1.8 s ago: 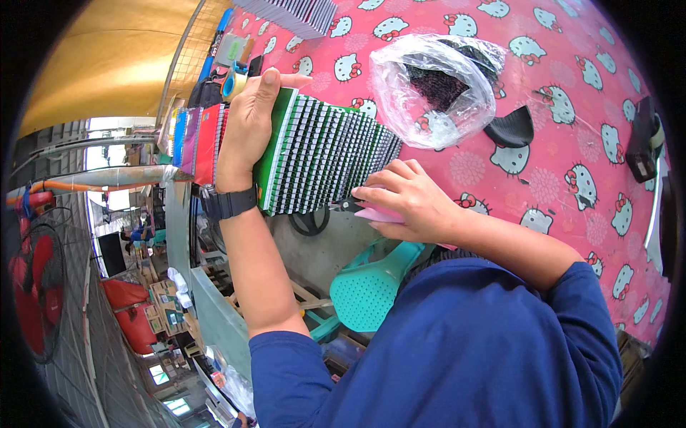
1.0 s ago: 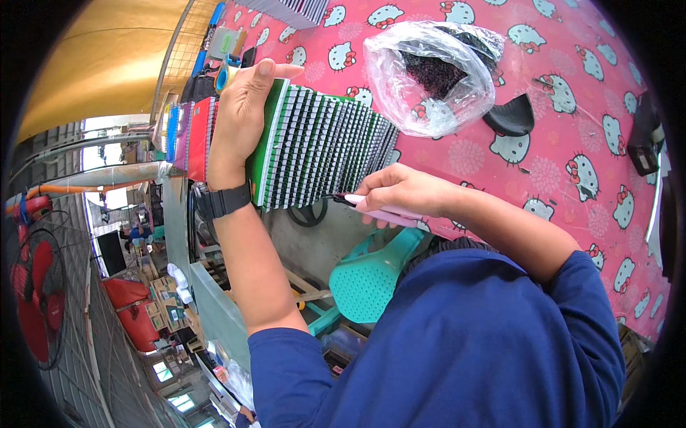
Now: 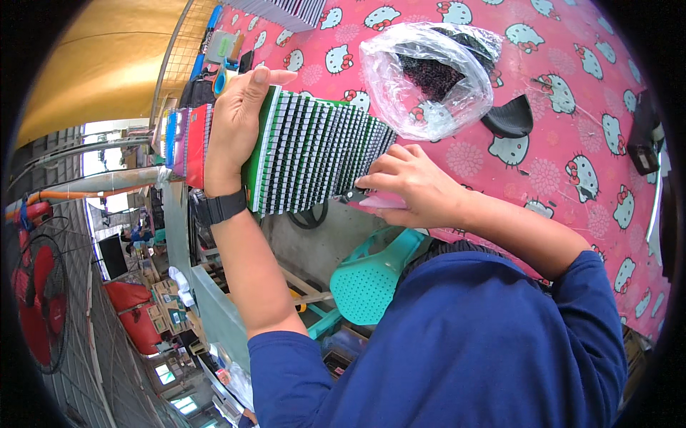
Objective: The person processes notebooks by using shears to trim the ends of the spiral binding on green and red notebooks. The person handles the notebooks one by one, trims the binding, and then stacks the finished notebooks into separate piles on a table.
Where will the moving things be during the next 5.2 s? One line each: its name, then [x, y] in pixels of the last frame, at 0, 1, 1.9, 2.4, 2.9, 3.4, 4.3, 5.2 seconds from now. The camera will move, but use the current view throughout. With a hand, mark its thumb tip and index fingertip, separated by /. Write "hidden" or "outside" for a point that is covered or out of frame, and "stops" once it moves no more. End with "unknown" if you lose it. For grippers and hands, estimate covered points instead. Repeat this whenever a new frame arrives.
pink-handled shears: [373, 199] [371, 200] [374, 198] [378, 200] [376, 199] [384, 198] stops
right hand: [385, 211]/[363, 185] [381, 216]/[364, 195] [384, 209]/[369, 189] [381, 210]/[374, 197] [388, 208]/[371, 189] [396, 208]/[376, 187] [391, 214]/[380, 198] [401, 210]/[379, 189]

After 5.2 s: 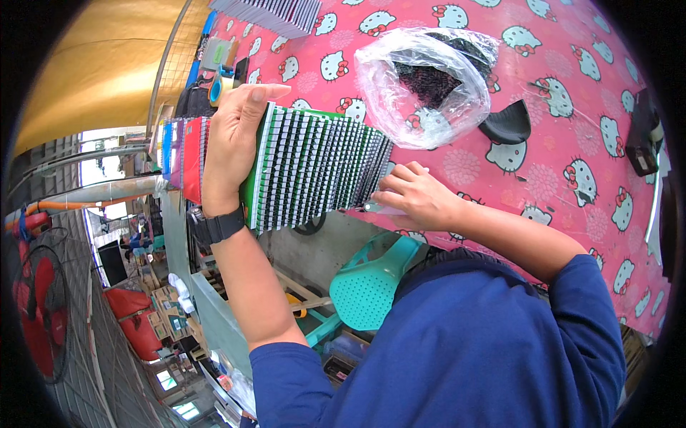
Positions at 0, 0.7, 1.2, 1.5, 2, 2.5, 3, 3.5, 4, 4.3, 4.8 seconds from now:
right hand: [397, 219]/[375, 199] [393, 209]/[377, 197] [391, 222]/[376, 201] [383, 217]/[376, 205] [384, 220]/[376, 202] [387, 222]/[377, 205] [383, 216]/[378, 204] [390, 209]/[382, 200] [395, 209]/[380, 199] [388, 208]/[381, 201] [392, 213]/[383, 199]

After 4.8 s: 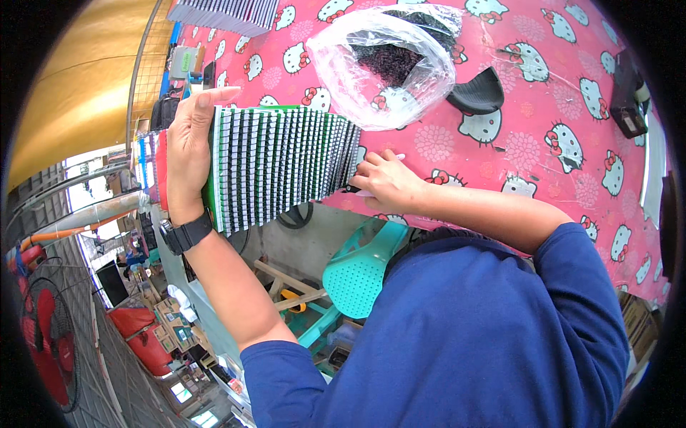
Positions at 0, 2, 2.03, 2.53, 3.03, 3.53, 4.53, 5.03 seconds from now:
pink-handled shears: [363, 189] [368, 186] [368, 186] [363, 185] [362, 182] [366, 185] [451, 170] [451, 170]
stack of green spiral notebooks: [279, 166] [276, 165] [275, 166] [268, 166] [263, 173] [249, 181] [273, 135] [270, 116]
clear plastic bag of black clippings: [384, 65] [384, 65] [384, 65] [384, 65] [384, 65] [384, 65] [429, 30] [435, 24]
left hand: [202, 90]/[230, 93] [205, 90]/[231, 94] [205, 89]/[230, 93] [209, 89]/[232, 91] [213, 89]/[235, 90] [207, 85]/[229, 80] [340, 176]/[327, 159] [350, 156]/[326, 143]
right hand: [369, 197]/[359, 185] [375, 193]/[364, 180] [374, 193]/[367, 181] [371, 193]/[369, 183] [371, 184]/[366, 175] [377, 188]/[379, 177] [411, 124]/[404, 97] [365, 113]/[365, 103]

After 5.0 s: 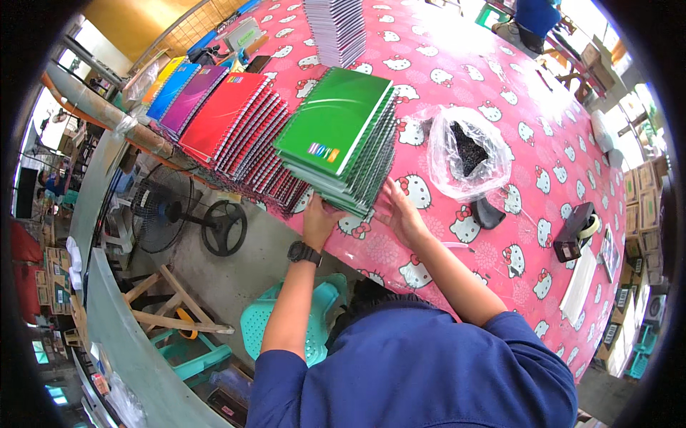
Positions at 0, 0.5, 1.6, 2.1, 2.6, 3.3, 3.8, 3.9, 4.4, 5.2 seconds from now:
pink-handled shears: [448, 246] [448, 246] [448, 246] [448, 246] [448, 246] [437, 252] [402, 121] [385, 113] [449, 121] [260, 164]
stack of green spiral notebooks: [343, 141] [388, 83] [371, 25] [370, 24] [366, 29] stops
clear plastic bag of black clippings: [467, 152] [467, 152] [467, 152] [467, 152] [467, 152] [467, 152] [437, 132] [423, 127] [408, 126] [408, 126]
left hand: [346, 211]/[332, 190] [374, 154]/[356, 122] [365, 84]/[347, 67] [358, 84]/[348, 67] [376, 102]/[356, 83] [254, 254]/[242, 240] [222, 182]/[200, 178] [227, 160]/[202, 171] [228, 179]/[207, 191] [227, 174]/[214, 178]
right hand: [396, 185]/[386, 175] [409, 131]/[405, 125] [394, 51]/[385, 62] [398, 43]/[382, 54] [393, 133]/[397, 115] [440, 265]/[446, 238] [392, 126]/[401, 119] [374, 119]/[384, 112] [443, 140]/[434, 123] [279, 180]/[278, 149]

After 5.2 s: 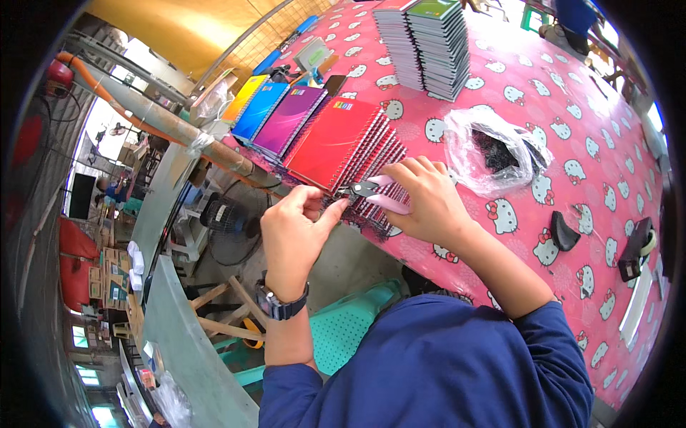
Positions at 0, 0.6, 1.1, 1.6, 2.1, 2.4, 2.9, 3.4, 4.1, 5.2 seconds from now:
pink-handled shears: [377, 193] [371, 195] [370, 202] [375, 199] [375, 202] [376, 201] [372, 206] [382, 205] stops
bunch of black spiral binding clippings: hidden hidden [322, 204] [321, 207] [322, 206] [320, 208] [323, 209] [330, 214] stops
left hand: [338, 200]/[323, 202] [335, 200]/[325, 202] [335, 206]/[327, 201] [334, 207]/[327, 204] [335, 207]/[327, 203] [333, 209]/[326, 206] [335, 208]/[328, 202] [342, 212]/[334, 207] [340, 210]/[335, 213] [348, 212]/[339, 214]
right hand: [389, 208]/[389, 177] [381, 207]/[388, 189] [381, 212]/[388, 194] [385, 213]/[390, 190] [388, 215]/[394, 197] [391, 216]/[388, 186] [385, 223]/[387, 201] [390, 217]/[396, 193] [391, 221]/[393, 196] [392, 221]/[393, 199]

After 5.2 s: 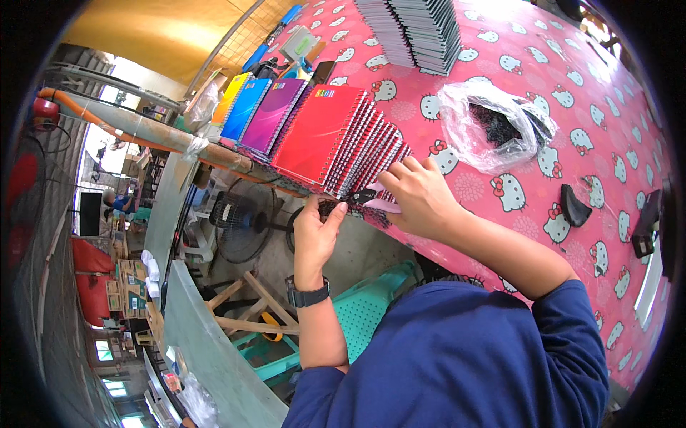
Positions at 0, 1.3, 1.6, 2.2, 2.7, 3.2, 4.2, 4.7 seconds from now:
pink-handled shears: [376, 197] [376, 199] [387, 198] [392, 196] [387, 202] [391, 206] [477, 228] [450, 240]
bunch of black spiral binding clippings: [327, 209] [330, 209] [326, 213] [335, 211] [345, 212] [340, 214] [341, 221] [422, 182]
left hand: [345, 202]/[337, 204] [346, 202]/[338, 200] [343, 208]/[337, 206] [352, 204]/[343, 201] [355, 209]/[341, 195] [354, 209]/[343, 202] [349, 211]/[352, 214] [438, 176]/[431, 166]
right hand: [392, 207]/[390, 184] [389, 208]/[389, 190] [395, 204]/[394, 186] [404, 207]/[398, 186] [394, 211]/[399, 199] [402, 218]/[398, 191] [477, 246]/[476, 222] [455, 252]/[451, 231]

